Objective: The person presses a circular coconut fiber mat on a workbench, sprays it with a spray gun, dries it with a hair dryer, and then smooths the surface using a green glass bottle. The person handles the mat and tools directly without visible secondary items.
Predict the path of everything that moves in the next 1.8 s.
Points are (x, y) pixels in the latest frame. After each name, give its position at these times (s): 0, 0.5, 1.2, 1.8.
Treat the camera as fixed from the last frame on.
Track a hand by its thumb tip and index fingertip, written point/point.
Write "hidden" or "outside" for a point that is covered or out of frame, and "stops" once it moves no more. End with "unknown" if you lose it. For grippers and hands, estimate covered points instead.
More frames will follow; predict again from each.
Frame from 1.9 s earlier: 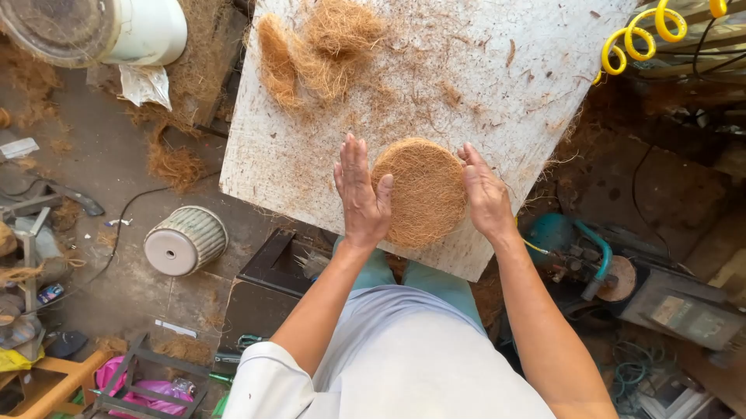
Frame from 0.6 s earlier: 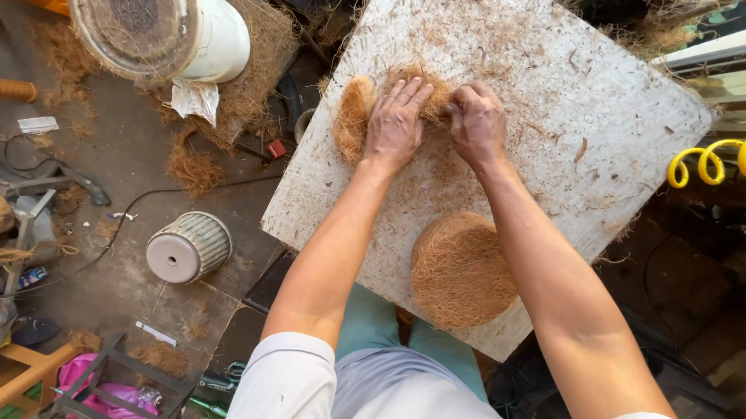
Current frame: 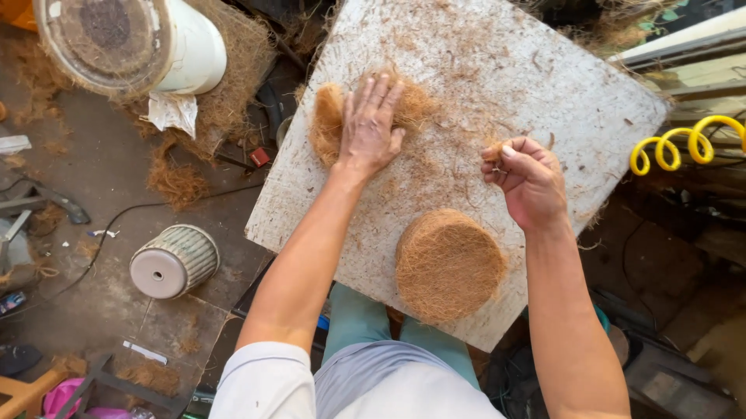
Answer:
small tuft of coconut fiber: (494, 151) (489, 217) (471, 228) (470, 226)
left hand: (400, 129)/(400, 81) (483, 209)/(487, 205) (459, 228)/(458, 234) (464, 264)/(465, 232)
right hand: (508, 153)/(503, 154) (494, 224)/(498, 221) (475, 230)/(479, 228) (479, 223)/(484, 223)

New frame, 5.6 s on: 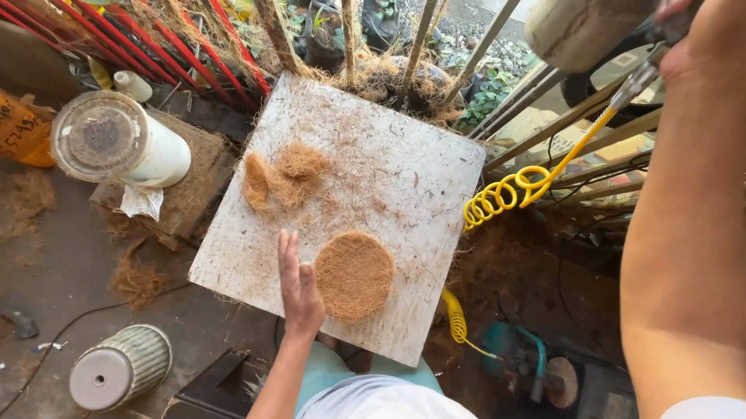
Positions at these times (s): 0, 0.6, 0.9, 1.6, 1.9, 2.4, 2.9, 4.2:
metal spray gun with yellow coiled hose: (624, 33) (527, 291) (453, 350) outside outside outside outside outside
left hand: (304, 265)/(295, 232) (486, 253)/(500, 241) (433, 320)/(443, 292) outside/(305, 418) outside outside (244, 337)/(277, 305) (291, 336)/(299, 327)
right hand: outside/(726, 5) (545, 307)/(538, 273) (466, 369)/(465, 342) outside outside outside outside outside

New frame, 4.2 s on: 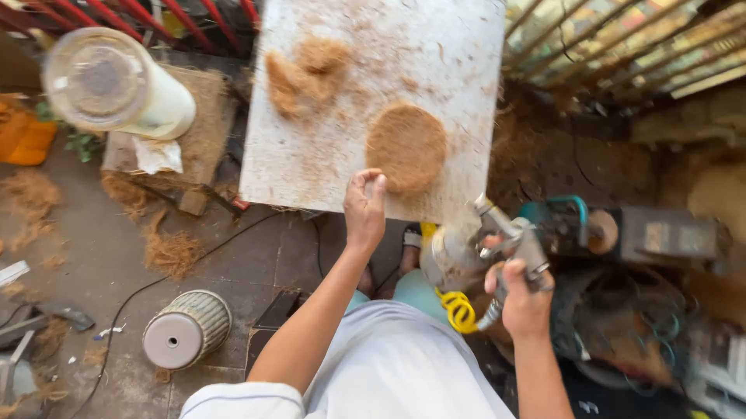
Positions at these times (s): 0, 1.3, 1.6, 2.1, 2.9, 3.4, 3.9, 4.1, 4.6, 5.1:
metal spray gun with yellow coiled hose: (487, 247) (498, 230) (473, 241) (444, 247) (452, 242) (492, 201) (491, 168) (494, 160) (493, 183) (409, 208)
left hand: (381, 179)/(382, 176) (493, 274)/(500, 278) (434, 282)/(438, 273) (379, 251)/(380, 243) (363, 223)/(367, 219) (379, 215)/(377, 210) (389, 197)/(382, 190) (388, 196)/(380, 189) (374, 183)/(375, 180) (341, 143)/(353, 147)
right hand: (514, 248)/(494, 248) (522, 239)/(505, 220) (475, 240)/(470, 253) (438, 241)/(448, 253) (444, 234)/(458, 250) (491, 191)/(503, 209) (483, 161)/(498, 176) (486, 153)/(501, 166) (491, 184)/(499, 198) (400, 213)/(412, 215)

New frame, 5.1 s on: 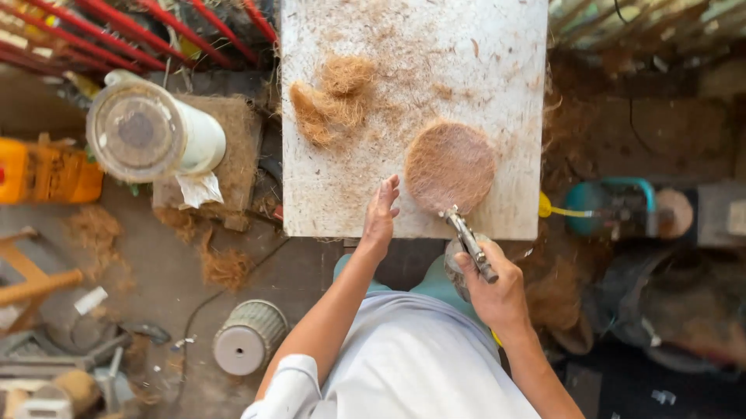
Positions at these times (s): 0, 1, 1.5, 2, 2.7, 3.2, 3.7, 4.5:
metal spray gun with yellow coiled hose: (466, 248) (419, 260) (430, 228) (439, 231) (459, 287) (482, 288) (570, 249) (604, 163)
left hand: (386, 182)/(396, 177) (348, 179)/(369, 180) (341, 179)/(363, 179) (345, 179)/(364, 181) (362, 190)/(378, 197) (363, 205)/(377, 211) (401, 240)/(397, 235) (445, 250)/(431, 245)
right hand: (458, 256)/(470, 254) (410, 253)/(422, 261) (419, 221)/(429, 240) (437, 217)/(439, 243) (456, 282)/(462, 292) (476, 286)/(483, 288) (564, 258)/(572, 258) (596, 174)/(607, 177)

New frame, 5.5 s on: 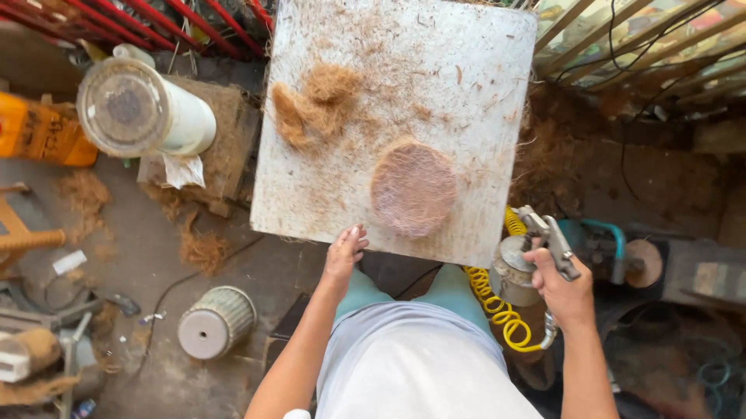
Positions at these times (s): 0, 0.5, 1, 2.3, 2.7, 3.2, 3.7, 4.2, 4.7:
metal spray gun with yellow coiled hose: (532, 254) (423, 294) (371, 288) (283, 249) (283, 225) (326, 292) (418, 321) (523, 271) (549, 178)
left hand: (356, 227)/(360, 225) (288, 211)/(304, 209) (306, 163)/(328, 164) (277, 161)/(309, 169) (256, 146)/(291, 157) (259, 170)/(291, 178) (319, 203)/(334, 203) (350, 204)/(354, 200) (363, 179)/(366, 174)
right hand: (535, 248)/(528, 257) (425, 297)/(423, 294) (373, 288)/(378, 289) (275, 240)/(281, 249) (276, 213)/(281, 224) (328, 286)/(336, 293) (434, 319)/(430, 313) (524, 279)/(521, 269) (558, 183)/(552, 186)

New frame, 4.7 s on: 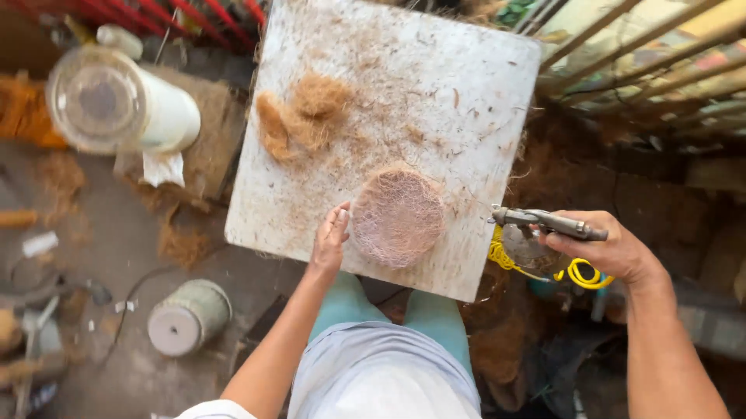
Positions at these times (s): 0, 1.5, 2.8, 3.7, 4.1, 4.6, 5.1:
metal spray gun with yellow coiled hose: (539, 233) (492, 143) (406, 321) (362, 340) (374, 332) (382, 338) (419, 345)
left hand: (344, 214)/(349, 203) (368, 214)/(351, 204) (308, 224)/(321, 193) (293, 255)/(324, 235) (280, 258)/(306, 245) (287, 260)/(306, 252) (296, 260)/(311, 255)
right hand: (546, 240)/(541, 241) (474, 149)/(476, 148) (391, 319)/(394, 307) (351, 351)/(365, 340) (365, 336)/(378, 326) (370, 340)/(382, 333) (415, 341)/(423, 342)

